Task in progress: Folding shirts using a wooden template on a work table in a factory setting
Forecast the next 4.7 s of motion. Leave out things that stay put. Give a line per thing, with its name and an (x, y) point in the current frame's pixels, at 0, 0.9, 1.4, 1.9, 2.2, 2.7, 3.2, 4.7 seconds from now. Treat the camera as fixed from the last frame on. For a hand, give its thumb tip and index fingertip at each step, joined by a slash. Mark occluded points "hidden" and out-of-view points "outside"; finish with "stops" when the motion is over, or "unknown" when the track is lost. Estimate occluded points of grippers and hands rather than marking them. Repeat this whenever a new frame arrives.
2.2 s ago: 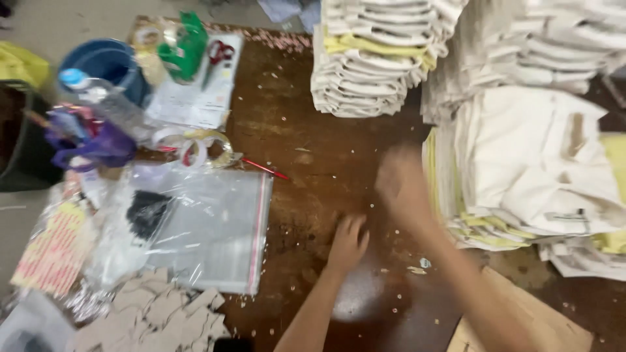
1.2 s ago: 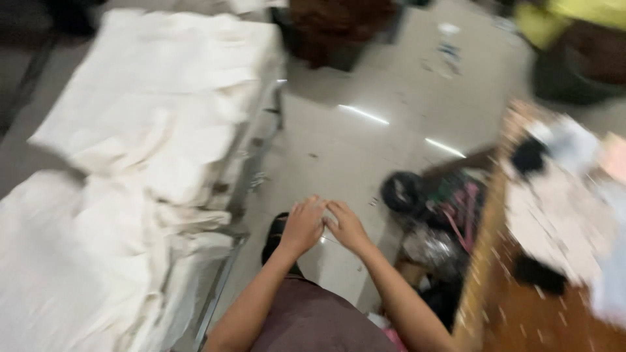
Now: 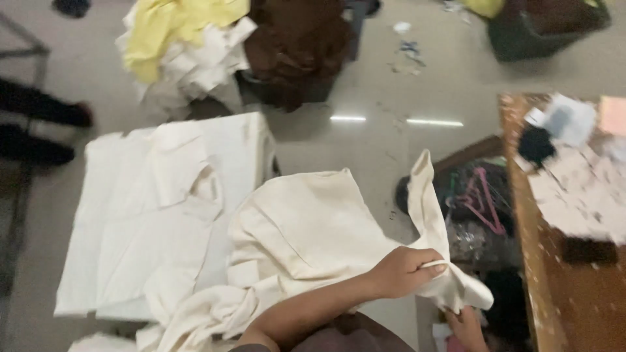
cream long-sleeved shirt: (313, 235) outside outside outside outside outside outside outside
wooden folding board: outside outside outside outside outside outside outside (610, 307)
left hand: (446, 269)/(445, 277) outside (604, 325)/(609, 318) outside outside outside (614, 310)/(602, 303) outside
right hand: (441, 301)/(441, 294) outside outside outside outside outside outside outside

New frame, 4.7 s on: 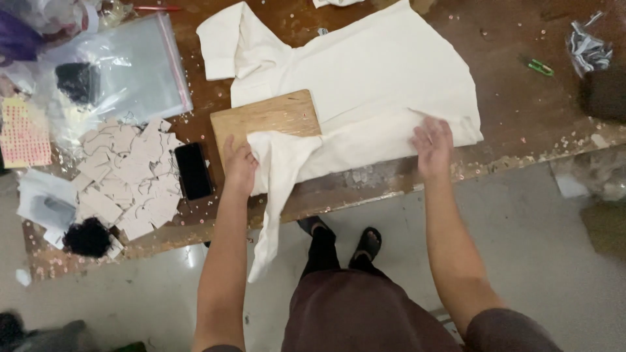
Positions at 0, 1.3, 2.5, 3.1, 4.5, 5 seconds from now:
cream long-sleeved shirt: (352, 103) (350, 93) (345, 119) (331, 121) (355, 126) (354, 129)
left hand: (252, 149)/(230, 141) (276, 152)/(273, 149) (263, 141)/(258, 147) (258, 150)/(256, 159) (274, 117)/(259, 112) (477, 138)/(465, 114)
right hand: (434, 134)/(440, 132) (429, 88)/(442, 74) (427, 108)/(427, 97) (251, 84)/(250, 77) (437, 75)/(452, 59) (445, 71)/(449, 63)

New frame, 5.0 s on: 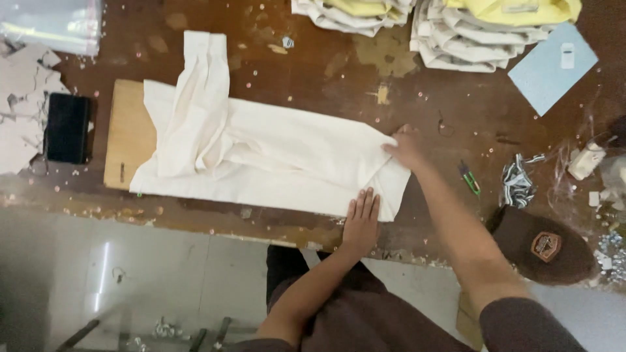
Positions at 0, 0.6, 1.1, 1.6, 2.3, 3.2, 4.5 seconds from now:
cream long-sleeved shirt: (274, 156) (249, 152) (198, 145) (179, 143) (191, 168) (196, 147) (144, 101)
wooden folding board: (130, 135) (130, 135) (130, 135) (130, 135) (249, 205) (318, 178) (370, 140)
left hand: (378, 224)/(378, 196) (305, 214)/(300, 209) (171, 195)/(187, 188) (112, 184)/(122, 192) (194, 240)/(194, 228) (188, 201)/(185, 204) (29, 64)/(5, 51)
right hand: (382, 144)/(392, 136) (356, 175)/(338, 167) (173, 132)/(178, 136) (155, 98)/(163, 83) (222, 158)/(206, 145) (363, 190)/(365, 187) (140, 142)/(143, 116)

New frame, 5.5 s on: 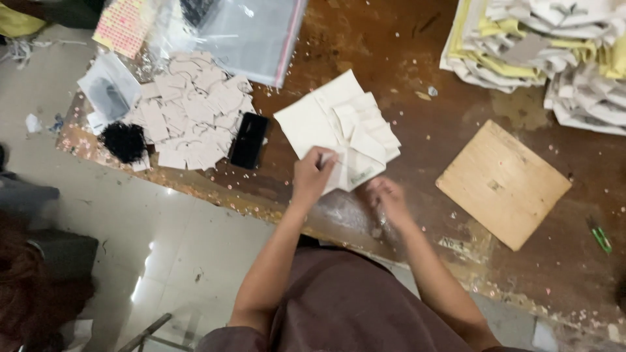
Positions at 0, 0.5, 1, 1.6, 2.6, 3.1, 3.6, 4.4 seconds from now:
cream long-sleeved shirt: (337, 132) (363, 156) (363, 156) (363, 156) (363, 156) (363, 156) (353, 147) (377, 1)
beige paper hang tag with string: hidden (423, 215) (401, 214) hidden hidden hidden (356, 210) (351, 51)
left hand: (334, 158)/(332, 156) (356, 185)/(357, 180) (363, 199)/(366, 198) (345, 175)/(349, 176) (364, 204)/(370, 183) (368, 201)/(365, 182) (340, 191)/(334, 175) (327, 124)/(327, 109)
right hand: (375, 183)/(371, 188) (389, 191)/(391, 184) (361, 198)/(359, 197) (373, 223)/(371, 216) (369, 204)/(366, 202) (367, 204)/(363, 200) (353, 216)/(357, 209) (355, 50)/(362, 35)

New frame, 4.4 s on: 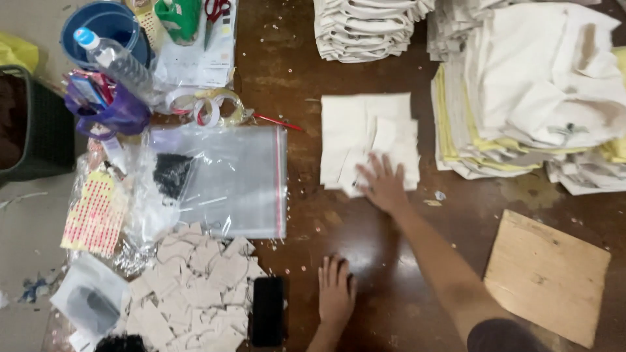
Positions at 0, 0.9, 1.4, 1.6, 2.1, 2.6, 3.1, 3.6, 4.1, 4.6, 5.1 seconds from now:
cream long-sleeved shirt: (369, 142) (363, 122) stops
cream long-sleeved shirt: hidden hidden outside outside outside outside outside outside (488, 334) (444, 305) (450, 283)
wooden folding board: (548, 284) (548, 284) (548, 284) (548, 284) (548, 284) (548, 284) (548, 284) (548, 284) (548, 284) (548, 284) (594, 254)
beige paper hang tag with string: (352, 186) hidden hidden hidden hidden hidden hidden hidden (367, 152) stops
left hand: (354, 277)/(349, 260) outside outside outside outside outside outside outside outside (389, 275)/(382, 256) (474, 273)/(472, 252)
right hand: (357, 187)/(357, 165) outside outside outside outside outside outside outside (398, 253)/(391, 239) (500, 276)/(508, 258) (610, 305)/(611, 307)

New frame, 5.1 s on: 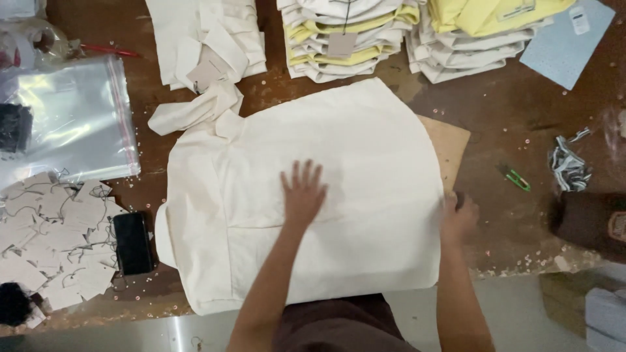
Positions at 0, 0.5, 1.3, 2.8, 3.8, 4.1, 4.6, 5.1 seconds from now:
cream long-sleeved shirt: (308, 200) (311, 214) (311, 214) (312, 196) (301, 192) (310, 182) (305, 174) (301, 200)
wooden folding board: (445, 152) (517, 178) (211, 235) (200, 223) stops
left hand: (321, 186)/(316, 166) (284, 224)/(288, 210) (153, 279)/(145, 270) (185, 316)/(168, 303) (213, 274)/(212, 260) (212, 257)/(207, 246) (180, 193)/(173, 195) (185, 192)/(178, 185)
right hand: (453, 198)/(456, 200) (525, 218)/(539, 207) (242, 250)/(252, 240) (393, 276)/(404, 270) (348, 253)/(327, 253) (391, 209)/(391, 197) (387, 138)/(386, 129) (378, 170)/(376, 165)

